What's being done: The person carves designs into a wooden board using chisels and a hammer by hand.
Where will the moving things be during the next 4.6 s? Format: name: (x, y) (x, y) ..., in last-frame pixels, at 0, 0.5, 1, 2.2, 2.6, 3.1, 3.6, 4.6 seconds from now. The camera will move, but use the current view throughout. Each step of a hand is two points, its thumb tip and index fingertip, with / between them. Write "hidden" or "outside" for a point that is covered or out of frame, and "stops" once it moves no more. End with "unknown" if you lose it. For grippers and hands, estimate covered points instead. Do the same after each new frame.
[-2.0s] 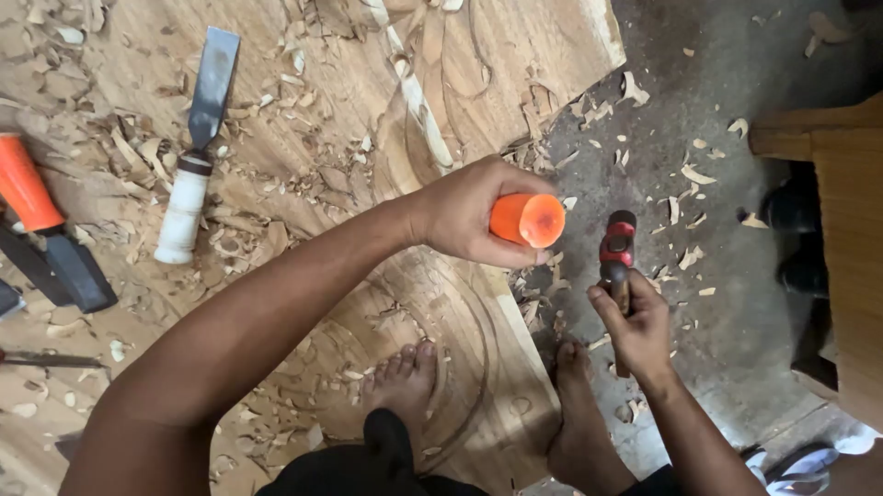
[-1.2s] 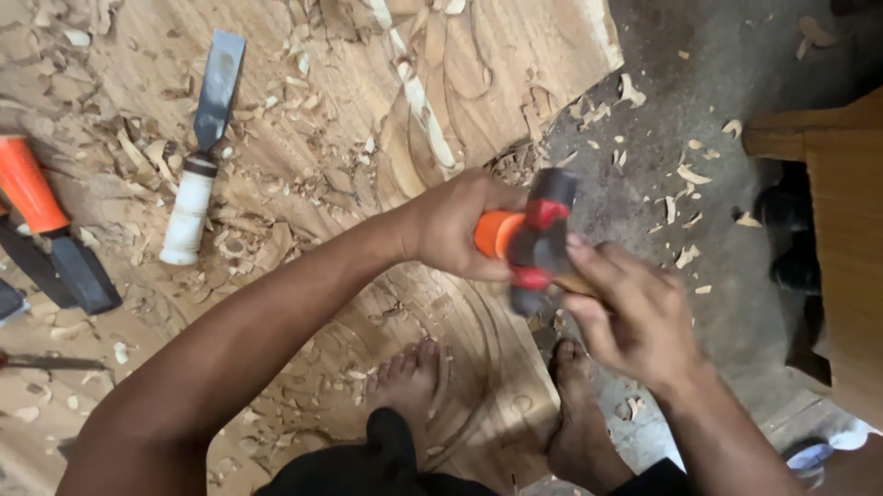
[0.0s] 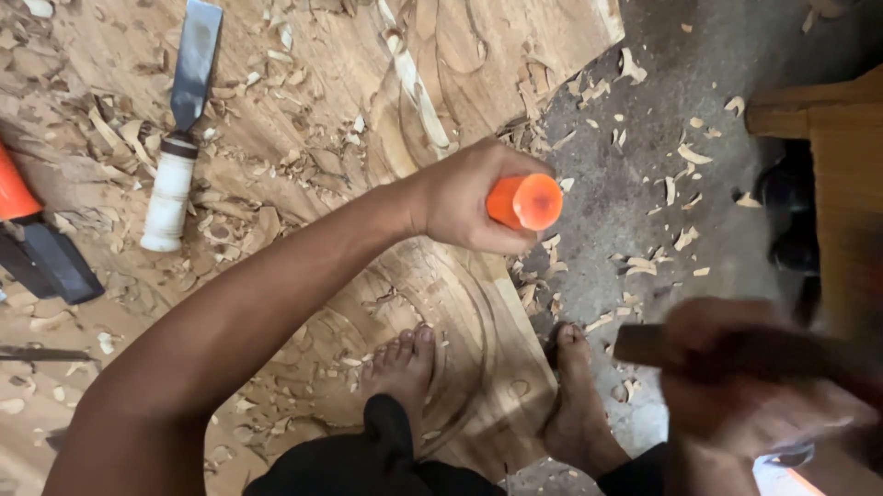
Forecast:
red and black ball-peen hammer with wooden handle: (759, 351) (562, 244) (616, 259) (556, 220) (538, 219) (526, 229) (551, 230) (578, 233)
orange-handled chisel with wide dark blade: (513, 201) (496, 209) (494, 193) (403, 165) (283, 258) (278, 264) stops
orange-handled gouge with thin dark shaft: hidden hidden hidden hidden outside outside outside (390, 132)
left hand: (523, 244)/(530, 225) (518, 248)/(530, 220) (525, 222)/(517, 206) (423, 189)/(392, 111) (182, 235)/(153, 193) outside (394, 353)/(385, 326) (441, 131)/(421, 135)
right hand: (672, 346)/(688, 295) (576, 282)/(596, 242) (597, 297)/(614, 253) (546, 234)/(563, 206) (527, 230)/(539, 207) (513, 240)/(527, 220) (542, 238)/(557, 216) (564, 243)/(576, 224)

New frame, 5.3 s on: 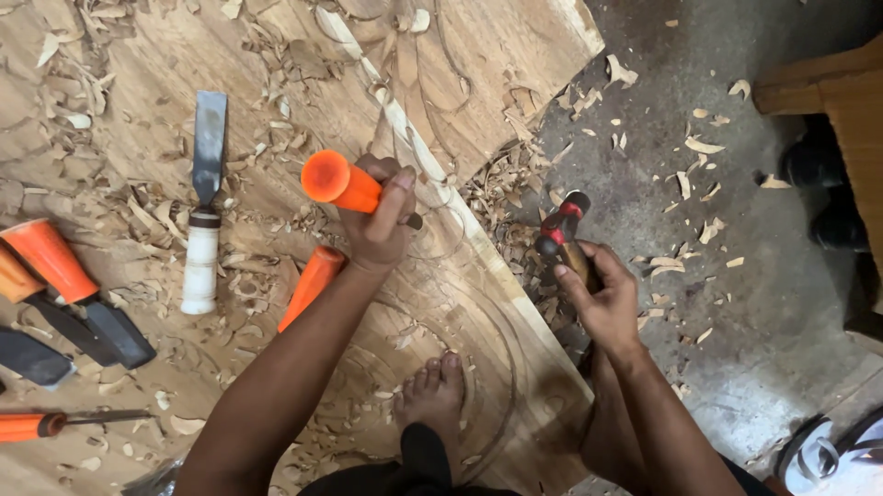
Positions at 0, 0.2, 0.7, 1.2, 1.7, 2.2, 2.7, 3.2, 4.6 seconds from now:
red and black ball-peen hammer with wooden handle: (575, 256) (576, 256) (586, 252) (474, 202) (546, 224) (582, 222) (582, 242) stops
orange-handled gouge with thin dark shaft: (364, 194) (368, 198) (394, 200) (398, 201) (363, 131) (196, 142) (144, 148) stops
orange-handled chisel with narrow flat blade: (48, 423) (48, 423) (48, 423) (48, 423) (48, 423) (48, 423) (48, 423) (48, 423) (452, 313)
left hand: (405, 178)/(390, 188) (404, 185)/(389, 193) (434, 183)/(422, 197) (450, 200)/(443, 192) (423, 138)/(410, 144) (218, 153)/(193, 123) (87, 216)/(54, 199) outside (425, 265)/(437, 278)
right hand: (560, 269)/(568, 248) (559, 269)/(567, 247) (580, 271)/(590, 239) (510, 234)/(483, 193) (546, 254)/(546, 201) (572, 230)/(582, 201) (390, 303)/(375, 284) (372, 309)/(359, 299) (445, 313)/(432, 283)

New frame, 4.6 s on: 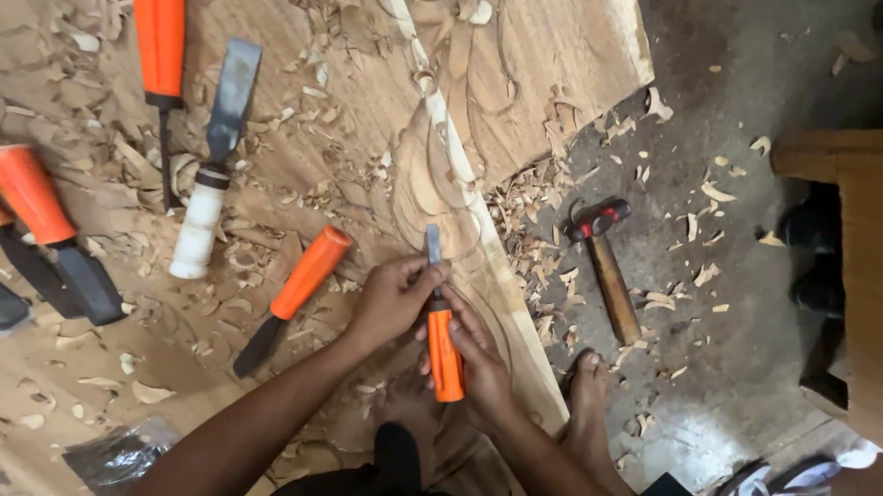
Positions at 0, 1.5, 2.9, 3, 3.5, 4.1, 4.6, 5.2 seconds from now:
orange-handled chisel with narrow flat blade: (440, 316) (456, 311) (474, 322) (478, 321) (481, 314) (490, 302) (489, 293) (490, 300)
left hand: (440, 269)/(448, 283) (441, 256)/(450, 281) (457, 274)/(471, 282) (459, 273)/(472, 288) (454, 267)/(470, 274) (456, 260)/(472, 265) (456, 257)/(472, 264) (455, 266)/(471, 271)
right hand: (455, 321)/(442, 288) (473, 310)/(453, 280) (478, 349)/(481, 306) (479, 348)/(482, 307) (482, 338)/(483, 297) (507, 330)/(502, 291) (593, 332)/(557, 308) (500, 322)/(497, 292)

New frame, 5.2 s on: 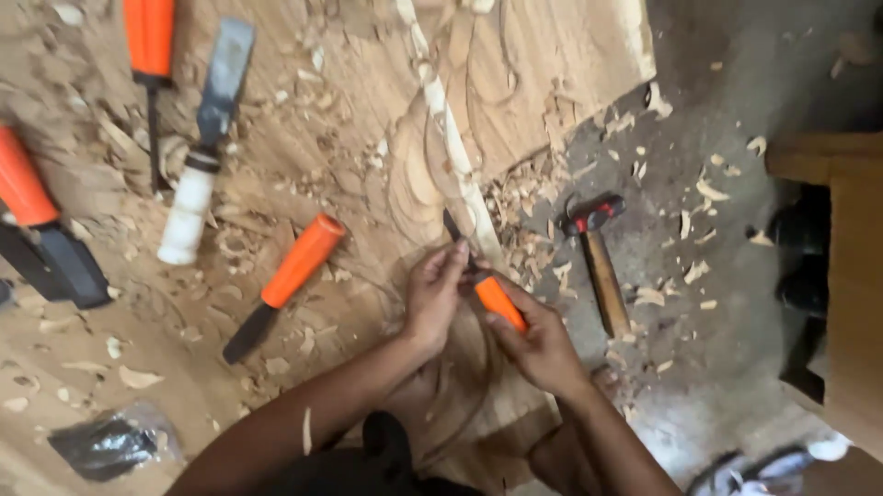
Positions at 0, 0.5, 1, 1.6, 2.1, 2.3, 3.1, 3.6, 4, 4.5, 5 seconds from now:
orange-handled chisel with narrow flat blade: (486, 284) (511, 291) (478, 286) (480, 273) (477, 265) (495, 263) (457, 294) (454, 289) (457, 286) (463, 302) (471, 285)
left hand: (456, 247)/(473, 253) (435, 245)/(417, 187) (470, 267)/(461, 269) (470, 254)/(462, 264) (469, 248)/(468, 265) (470, 261)/(469, 257) (445, 255)/(455, 262) (445, 248)/(453, 263) (442, 248)/(453, 254) (442, 262)/(457, 273) (453, 252)/(466, 263)
right hand: (500, 306)/(498, 275) (511, 322)/(522, 280) (483, 313)/(487, 274) (488, 298)/(486, 261) (527, 282)/(518, 256) (509, 293)/(515, 252) (463, 322)/(466, 280) (459, 315)/(463, 273) (496, 321)/(495, 286) (468, 337)/(475, 287) (481, 313)/(478, 270)

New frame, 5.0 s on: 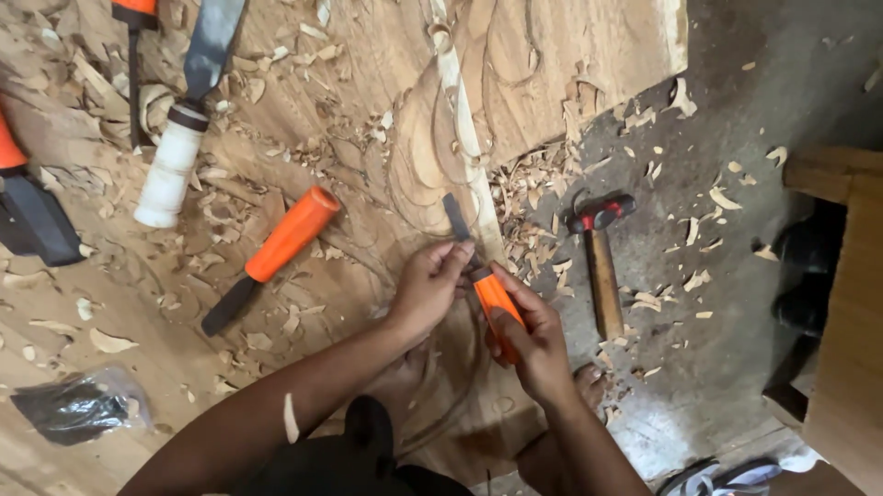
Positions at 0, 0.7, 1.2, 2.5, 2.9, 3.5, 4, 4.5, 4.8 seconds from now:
orange-handled chisel with narrow flat blade: (484, 281) (487, 311) (526, 283) (601, 224) (554, 278) (512, 281) (511, 274) (509, 269) (512, 282)
left hand: (468, 246)/(480, 258) (471, 283)/(475, 284) (461, 251)/(449, 184) (356, 407)/(328, 363) (379, 402)/(349, 352) (498, 256)/(483, 272) (496, 250)/(485, 259) (489, 240)/(487, 251) (489, 254)/(491, 261)
right hand: (495, 311)/(493, 267) (493, 347)/(494, 300) (524, 316)/(539, 271) (580, 259)/(591, 221) (551, 307)/(566, 262) (523, 302)/(518, 262) (522, 298)/(518, 259) (517, 288)/(515, 249) (527, 304)/(522, 260)

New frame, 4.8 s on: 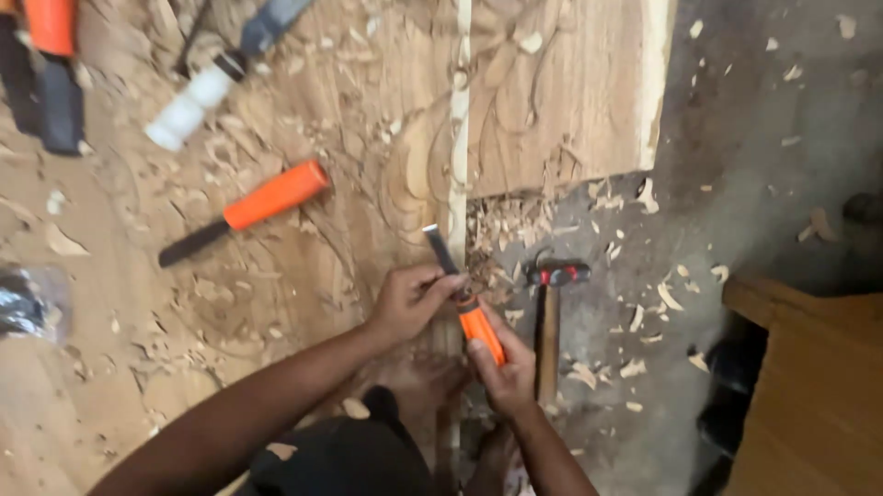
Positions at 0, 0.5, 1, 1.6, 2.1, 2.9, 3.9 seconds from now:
orange-handled chisel with narrow flat blade: (469, 311) (475, 307) (473, 302) (476, 305) (469, 299) (467, 311) (473, 290)
left hand: (457, 278)/(457, 287) (470, 276)/(458, 292) (469, 269)/(459, 287) (465, 269)/(457, 288) (450, 261)/(458, 265) (449, 270)/(454, 276) (454, 259)/(464, 259)
right hand: (476, 337)/(484, 296) (479, 331)/(486, 296) (477, 327)/(483, 292) (521, 339)/(518, 308) (539, 348)/(515, 316) (460, 342)/(470, 299) (474, 315)/(481, 280)

